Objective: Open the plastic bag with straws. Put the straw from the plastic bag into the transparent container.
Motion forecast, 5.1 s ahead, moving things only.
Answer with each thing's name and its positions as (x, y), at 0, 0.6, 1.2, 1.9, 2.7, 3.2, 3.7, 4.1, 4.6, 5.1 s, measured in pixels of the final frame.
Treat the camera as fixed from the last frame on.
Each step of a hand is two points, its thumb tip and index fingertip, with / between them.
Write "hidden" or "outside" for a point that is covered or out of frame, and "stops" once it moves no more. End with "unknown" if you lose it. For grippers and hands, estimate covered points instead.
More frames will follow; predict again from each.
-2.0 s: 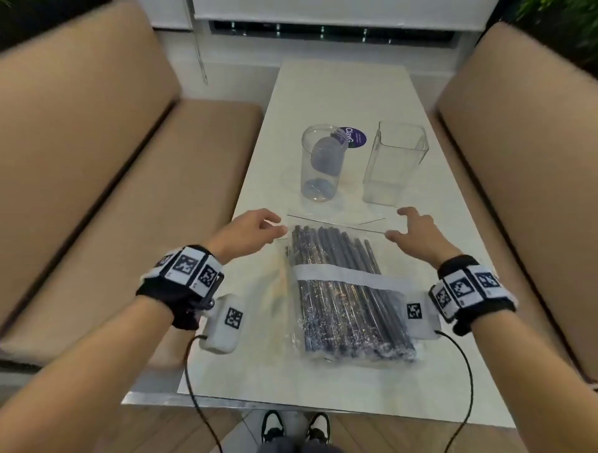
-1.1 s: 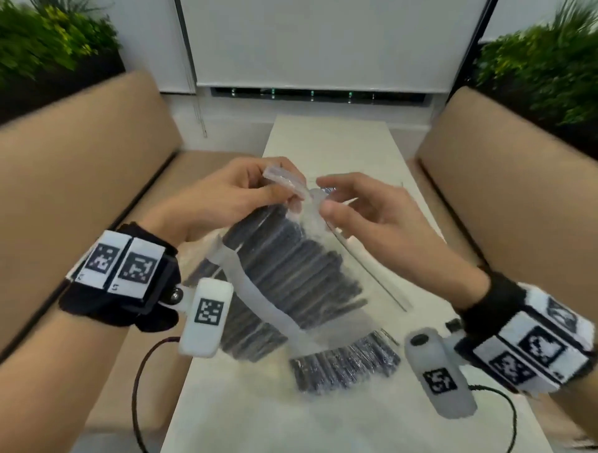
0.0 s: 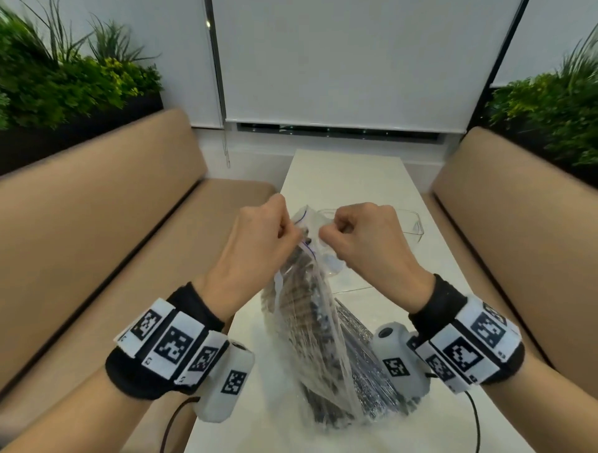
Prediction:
clear zip bag of thick black straws: (306, 322) (302, 308) (320, 296) (360, 283) (357, 269) (369, 271) (367, 293) (344, 292) (346, 287) (364, 257)
bunch of wrapped thick black straws: hidden hidden hidden hidden hidden hidden hidden hidden (390, 234) (406, 206)
left hand: (291, 224)/(283, 232) (287, 240)/(311, 222) (248, 270)/(287, 236) (330, 310)/(324, 228) (374, 289)/(324, 233) (361, 279)/(348, 233) (364, 312)/(354, 251) (353, 296)/(334, 269) (357, 290)/(330, 254) (373, 261)/(352, 226)
right hand: (331, 226)/(349, 244) (347, 249)/(346, 235) (398, 273)/(386, 273) (391, 260)/(394, 263) (366, 276)/(379, 239) (396, 285)/(391, 243) (392, 274)/(387, 259) (400, 274)/(403, 243) (376, 237)/(376, 227) (400, 197)/(399, 208)

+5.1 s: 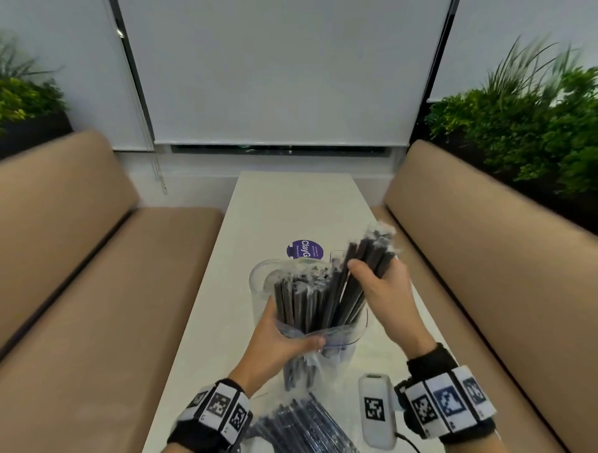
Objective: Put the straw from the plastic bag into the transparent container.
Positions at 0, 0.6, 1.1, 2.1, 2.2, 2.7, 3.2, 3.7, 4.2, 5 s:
clear zip bag of thick black straws: (316, 334) (308, 330) (303, 333) (296, 338) (295, 339) (298, 336) (299, 332) (299, 333) (292, 340) (303, 333)
bunch of wrapped thick black straws: (360, 278) (444, 169) (369, 253) (360, 266) (360, 266) (360, 266) (360, 266) hidden hidden hidden
bunch of wrapped thick black straws: hidden hidden hidden (320, 302) (324, 300) (345, 269) (372, 224) (358, 259) stops
bunch of wrapped thick black straws: hidden hidden hidden hidden hidden hidden hidden hidden (302, 309) (348, 265)
left hand: (326, 342)/(298, 290) (314, 345)/(289, 300) (309, 347)/(286, 312) (303, 347)/(286, 311) (302, 347)/(285, 310) (306, 346)/(286, 309) (306, 345)/(283, 308) (304, 343)/(282, 308) (306, 347)/(290, 310) (313, 341)/(292, 306)
right hand: (351, 258)/(352, 270) (459, 133)/(473, 128) (368, 235)/(372, 234) (300, 305)/(311, 301) (307, 295)/(311, 293) (339, 241)/(339, 250) (371, 197)/(378, 193) (366, 215)/(383, 192) (279, 323)/(287, 288) (346, 233)/(352, 232)

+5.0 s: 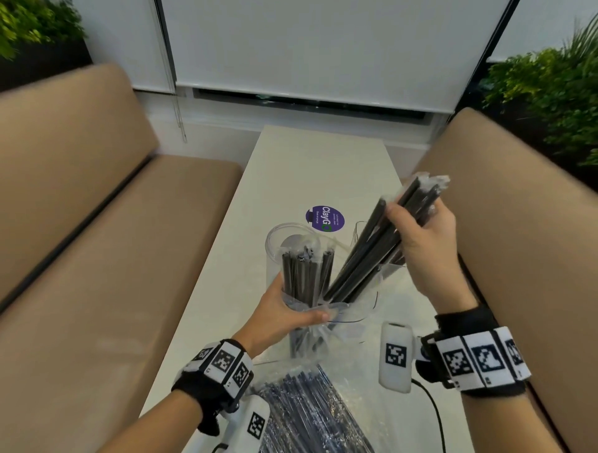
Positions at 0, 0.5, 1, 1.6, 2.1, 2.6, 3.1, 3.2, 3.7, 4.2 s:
bunch of wrapped thick black straws: (383, 241) (351, 277) (407, 237) (407, 214) (399, 231) (383, 229) (377, 232) (379, 231) (388, 221) (388, 221)
bunch of wrapped thick black straws: hidden hidden hidden hidden hidden hidden hidden hidden (301, 288) (337, 277)
left hand: (330, 316)/(310, 277) (328, 314)/(307, 274) (329, 314)/(310, 277) (327, 318)/(306, 280) (328, 319)/(304, 280) (328, 320)/(306, 282) (327, 321)/(307, 284) (328, 322)/(307, 283) (325, 321)/(311, 284) (338, 332)/(320, 273)
right hand: (385, 204)/(394, 203) (329, 277)/(334, 261) (412, 200)/(412, 202) (402, 188)/(416, 180) (408, 209)/(456, 171) (384, 196)/(379, 179) (355, 209)/(361, 192) (362, 200)/(371, 199) (342, 246)/(351, 218) (318, 265)/(323, 263)

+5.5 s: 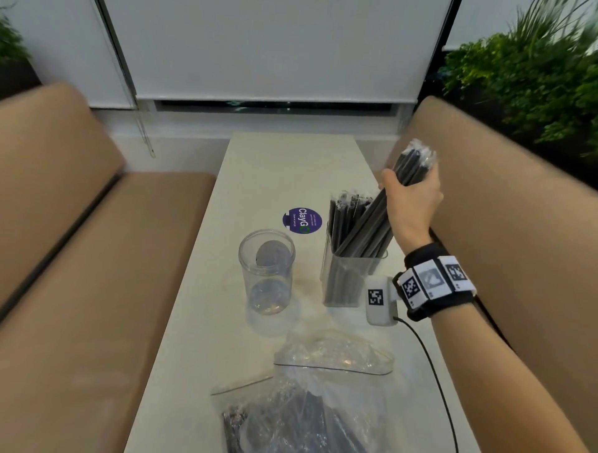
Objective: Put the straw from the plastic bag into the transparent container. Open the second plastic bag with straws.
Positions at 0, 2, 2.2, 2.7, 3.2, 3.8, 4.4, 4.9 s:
clear zip bag of thick black straws: (332, 388) (332, 388) (343, 391) (427, 416) (418, 422) (438, 411) stops
clear zip bag of thin black straws: (276, 422) (276, 422) (276, 422) outside (198, 441) outside outside outside

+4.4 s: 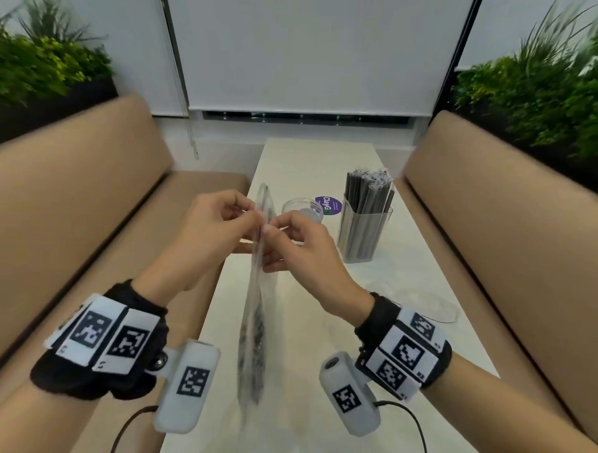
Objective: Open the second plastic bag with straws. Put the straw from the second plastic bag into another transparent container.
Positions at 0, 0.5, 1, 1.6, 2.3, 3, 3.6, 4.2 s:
clear zip bag of thin black straws: (254, 322) (257, 300) (264, 301) (258, 289) (256, 277) (285, 295) (269, 272) (291, 278)
left hand: (261, 216)/(261, 217) (247, 212)/(257, 212) (233, 244)/(275, 220) (187, 278)/(222, 224) (203, 300)/(220, 257) (293, 317)/(269, 260) (283, 283)/(254, 269) (290, 317)/(283, 244)
right hand: (266, 228)/(267, 237) (279, 223)/(285, 241) (293, 243)/(297, 224) (321, 264)/(317, 268) (326, 262)/(311, 274) (301, 271)/(287, 277) (289, 257)/(282, 248) (305, 249)/(293, 257)

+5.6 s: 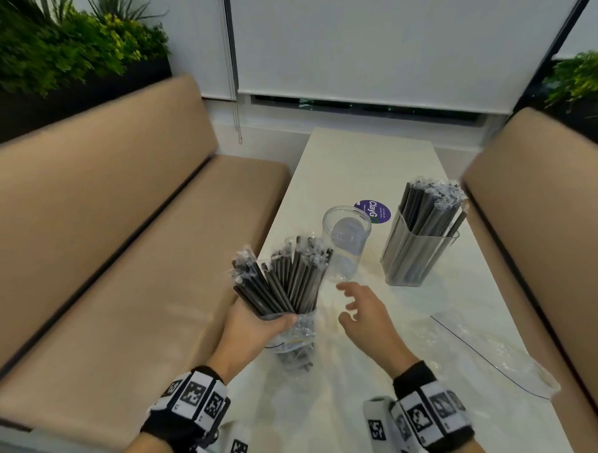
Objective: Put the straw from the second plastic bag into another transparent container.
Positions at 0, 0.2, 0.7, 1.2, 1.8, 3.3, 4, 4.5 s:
clear zip bag of thin black straws: (288, 322) (292, 313) (298, 321) (315, 339) (304, 338) (301, 318) stops
bunch of thin black straws: hidden hidden (331, 255) (324, 278) (325, 282) (373, 230) (372, 149) (374, 166)
left hand: (294, 320)/(289, 300) (297, 309)/(293, 286) (301, 319)/(300, 291) (329, 339)/(317, 293) (329, 337)/(309, 292) (303, 296)/(297, 272) (294, 304)/(288, 280) (298, 308)/(293, 285)
right hand: (340, 311)/(337, 285) (302, 296)/(315, 249) (320, 243)/(316, 242) (308, 276)/(310, 260) (298, 294)/(304, 282) (371, 193)/(359, 211) (365, 116)/(373, 114) (371, 139)/(379, 135)

